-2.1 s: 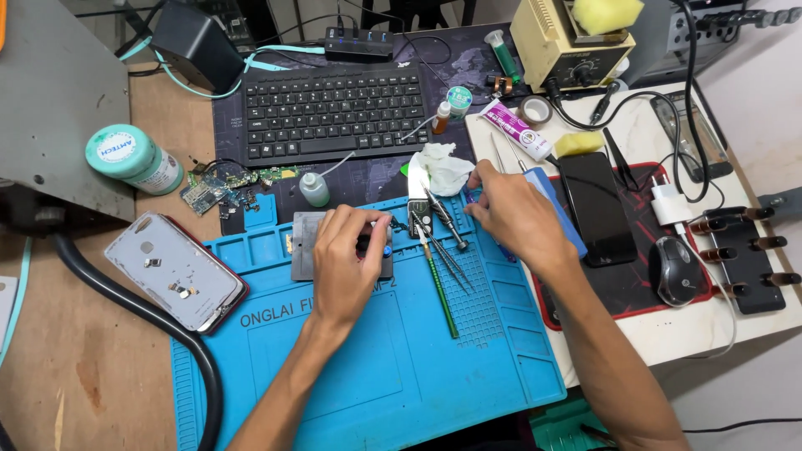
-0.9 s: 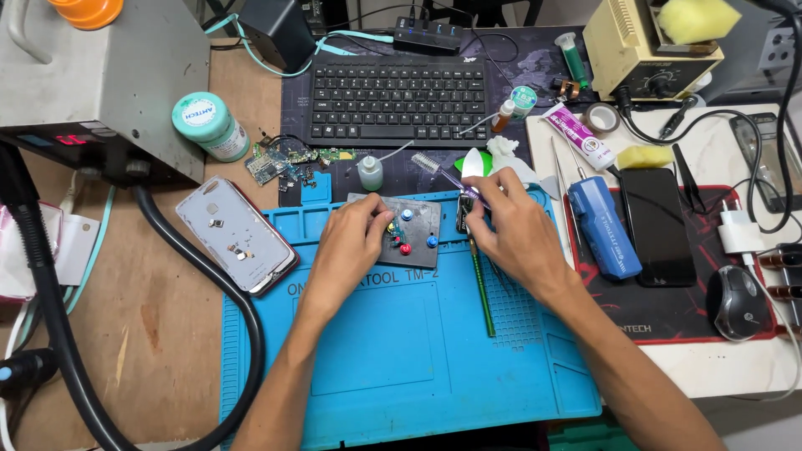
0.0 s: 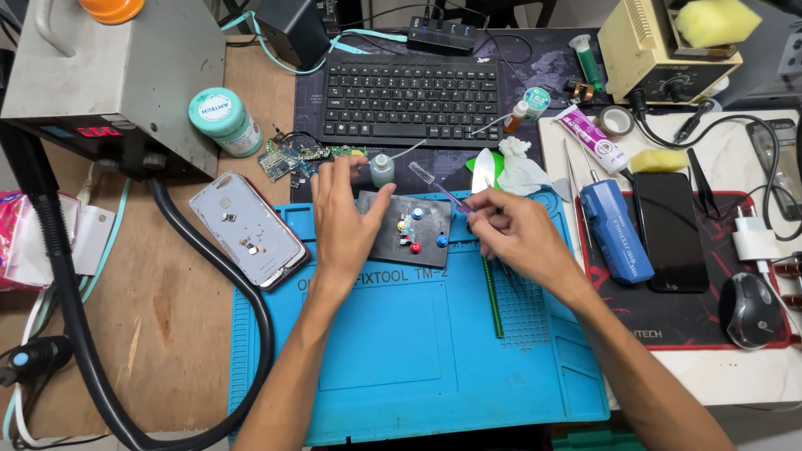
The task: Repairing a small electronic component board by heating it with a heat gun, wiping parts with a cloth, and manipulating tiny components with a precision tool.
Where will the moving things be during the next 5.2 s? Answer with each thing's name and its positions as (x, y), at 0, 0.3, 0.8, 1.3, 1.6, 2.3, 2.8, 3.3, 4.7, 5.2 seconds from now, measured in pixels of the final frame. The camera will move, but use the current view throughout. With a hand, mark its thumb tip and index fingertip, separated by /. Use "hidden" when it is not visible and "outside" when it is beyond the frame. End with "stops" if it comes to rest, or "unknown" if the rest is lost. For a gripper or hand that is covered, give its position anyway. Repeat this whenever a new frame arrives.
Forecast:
purple toothbrush: (465, 210) (462, 224) (465, 230) (462, 234) (462, 234) (462, 235) (461, 237) (463, 235) (466, 228) (473, 221)
small squeeze bottle with needle tip: (382, 170) (376, 171) (365, 184) (369, 188) (371, 188) (371, 190) (368, 188) (376, 174) (390, 169) (390, 169)
small teal circuit board: (405, 232) (405, 232) (405, 232) (405, 232) (405, 232) (405, 232) (405, 232) (405, 232) (406, 230) (399, 208)
left hand: (388, 187)/(364, 166) (386, 179)/(375, 157) (368, 196)/(379, 171) (359, 191)/(383, 180) (362, 189)/(384, 183) (361, 195)/(384, 188) (360, 194)/(382, 184) (388, 182)/(383, 156) (398, 221)/(404, 212) (396, 216)/(391, 211)
right hand: (473, 222)/(464, 209) (466, 233)/(454, 231) (470, 237)/(458, 237) (467, 241)/(455, 242) (469, 242)/(456, 242) (468, 242)/(457, 243) (468, 243)/(458, 245) (473, 241)/(460, 244) (475, 238)/(464, 238) (483, 230)/(472, 229)

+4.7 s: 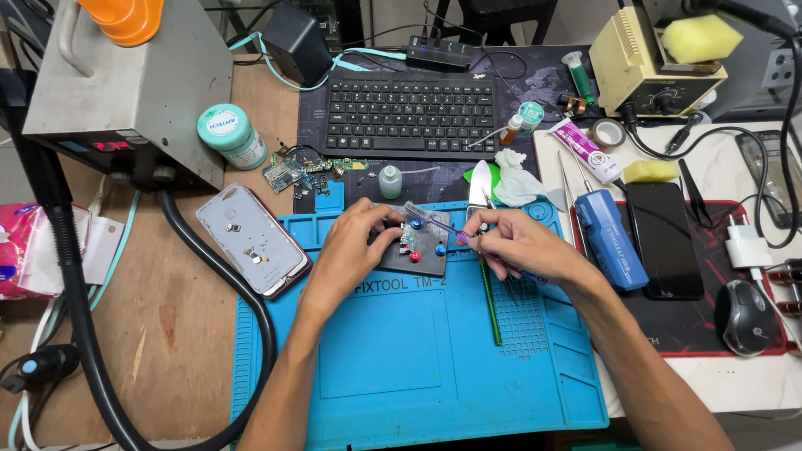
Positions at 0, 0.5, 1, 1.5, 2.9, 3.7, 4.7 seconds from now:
purple toothbrush: (464, 237) (470, 230) (450, 220) (442, 225) (481, 144) (478, 142) (478, 197)
small teal circuit board: (405, 239) (399, 218) (381, 199) (380, 202) (411, 214) (414, 226) (437, 225)
left hand: (398, 231)/(403, 222) (395, 225)/(391, 221) (373, 203)/(371, 207) (378, 208)/(374, 212) (400, 219)/(397, 214) (404, 222)/(401, 214) (421, 228)/(426, 223)
right hand: (472, 246)/(461, 247) (480, 239)/(469, 238) (451, 223)/(446, 218) (444, 231)/(440, 226) (473, 151)/(474, 159) (471, 152)/(475, 161) (454, 218)/(453, 218)

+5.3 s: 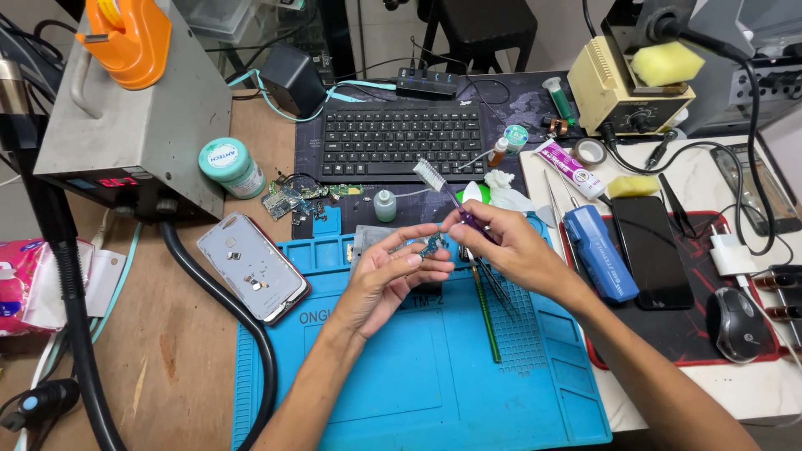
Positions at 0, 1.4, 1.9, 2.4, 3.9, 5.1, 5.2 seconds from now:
purple toothbrush: (466, 217) (461, 168) (454, 240) (464, 238) (461, 248) (467, 250) (461, 257)
small teal circuit board: (431, 246) (406, 231) (402, 231) (414, 230) stops
left hand: (420, 257)/(435, 228) (395, 240)/(413, 212) (396, 243)/(406, 209) (411, 250)/(412, 218) stops
right hand: (451, 226)/(440, 227) (465, 163)/(457, 171) (456, 246)/(445, 238) (466, 242)/(458, 242) (462, 250)/(453, 250) (466, 252)/(457, 252) (461, 258)/(452, 257)

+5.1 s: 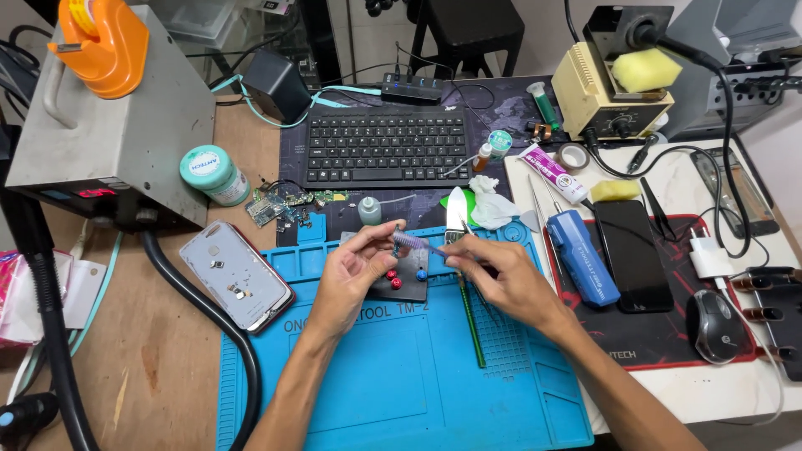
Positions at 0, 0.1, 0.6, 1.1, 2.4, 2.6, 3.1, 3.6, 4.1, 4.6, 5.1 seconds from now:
purple toothbrush: (451, 257) (445, 265) (447, 268) (448, 260) (447, 254) (445, 267) (446, 263) (450, 255) (444, 266) (462, 236) (464, 250)
small teal circuit board: (399, 242) (397, 237) (396, 237) (393, 241) (397, 239) (398, 236) (395, 236) (396, 241) (392, 236) (413, 251) (433, 265)
left hand: (403, 257)/(401, 219) (398, 255)/(398, 220) (400, 253)/(398, 218) (399, 253)/(395, 217) (400, 255)/(398, 220) (400, 253)/(399, 218) (398, 255)/(396, 218) (398, 255)/(398, 220) (392, 252)/(391, 216) (419, 272)/(421, 230) (432, 288)/(442, 245)

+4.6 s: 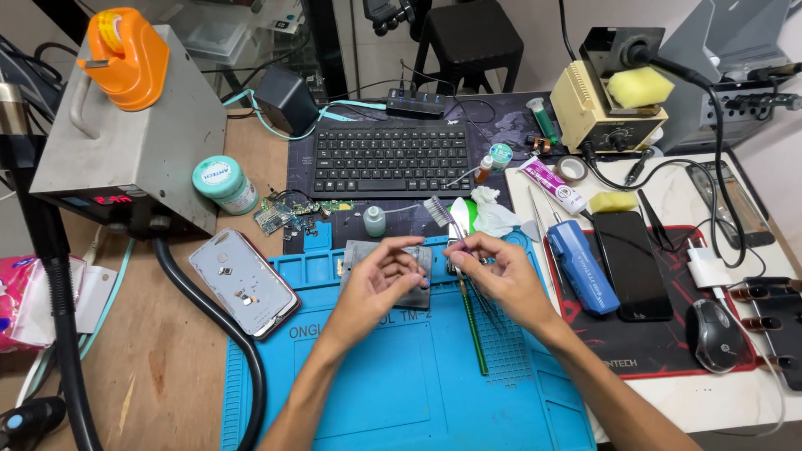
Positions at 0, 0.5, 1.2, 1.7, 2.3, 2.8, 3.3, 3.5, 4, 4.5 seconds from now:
purple toothbrush: (462, 243) (464, 257) (468, 249) (462, 256) (446, 269) (449, 279) (450, 262) (454, 258) (450, 265) (451, 265)
small teal circuit board: (414, 257) (434, 271) (441, 261) (433, 272) (402, 248) (402, 249) (400, 254) (407, 255) stops
left hand: (420, 278)/(423, 237) (433, 293)/(443, 252) (435, 289)/(433, 244) (441, 303)/(440, 251) (410, 269)/(406, 227) stops
right hand: (453, 256)/(446, 251) (445, 264)/(443, 263) (450, 263)/(450, 266) (448, 270)/(443, 271) (447, 272)/(433, 266) (447, 283)/(431, 277) (451, 264)/(437, 257) (453, 263)/(440, 253) (451, 266)/(436, 256) (452, 267)/(437, 261)

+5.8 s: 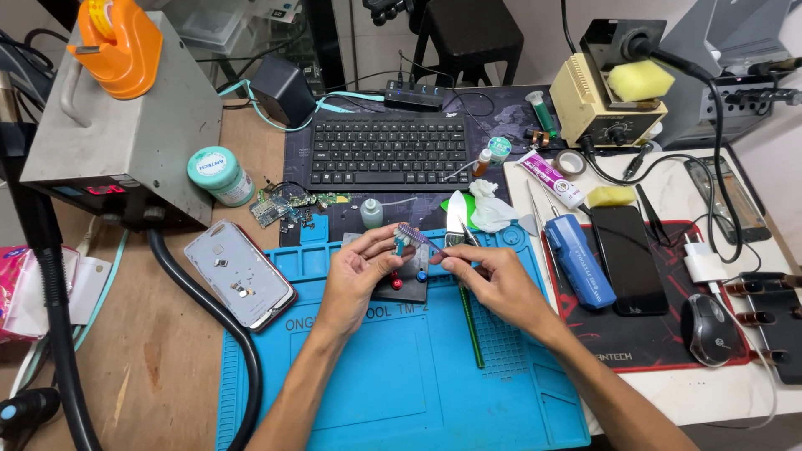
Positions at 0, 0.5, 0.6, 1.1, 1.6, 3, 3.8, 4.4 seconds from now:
purple toothbrush: (451, 258) (457, 240) (479, 224) (495, 238) (491, 243) hidden hidden hidden
small teal circuit board: (401, 244) (401, 241) (399, 240) (416, 245) (435, 236) hidden hidden hidden
crumpled white tissue: (491, 208) (491, 208) (491, 208) (491, 208) (493, 198) (458, 233) (452, 232) (453, 238)
left hand: (399, 255)/(397, 224) (407, 253)/(408, 223) (405, 253)/(404, 222) (422, 264)/(419, 224) (444, 257)/(439, 212) (445, 248)/(448, 216) (455, 260)/(460, 220) (430, 232)/(440, 215)
right hand: (444, 260)/(430, 256) (455, 246)/(444, 241) (477, 230)/(464, 229) (486, 232)/(487, 227) (488, 205)/(493, 198) (450, 238)/(445, 223) (450, 239)/(450, 220) (451, 242)/(449, 228)

